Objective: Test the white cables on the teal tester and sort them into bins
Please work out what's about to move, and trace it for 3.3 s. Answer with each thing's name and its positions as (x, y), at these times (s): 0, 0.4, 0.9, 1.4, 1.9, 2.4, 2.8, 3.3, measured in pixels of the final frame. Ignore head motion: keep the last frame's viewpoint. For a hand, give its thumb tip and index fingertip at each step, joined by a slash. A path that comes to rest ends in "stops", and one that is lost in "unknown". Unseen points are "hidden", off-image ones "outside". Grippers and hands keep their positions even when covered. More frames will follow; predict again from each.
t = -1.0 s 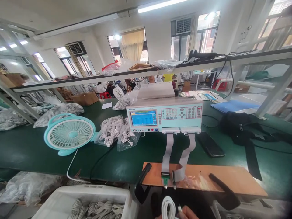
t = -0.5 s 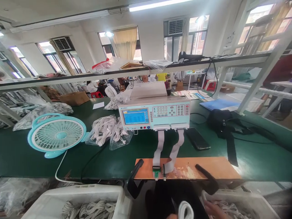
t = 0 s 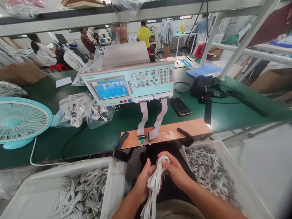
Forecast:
coiled white cable: (157, 173) (161, 168) (155, 180) (155, 167) (149, 160) (149, 158) (147, 156) (146, 157)
coiled white cable: (149, 207) (143, 201) (145, 201) (146, 190) (144, 182) (140, 179) (137, 176) (144, 174)
left hand: (150, 158)/(163, 172) (155, 175)/(155, 170) (153, 167)/(152, 172) (152, 159)/(151, 163) (147, 153)/(147, 150) (146, 151)/(149, 154) (142, 150)/(146, 153) (142, 148)/(146, 149)
right hand: (163, 158)/(159, 157) (166, 156)/(163, 154) (161, 174)/(153, 168) (155, 152)/(157, 157) (150, 147)/(151, 151) (149, 147)/(152, 151) stops

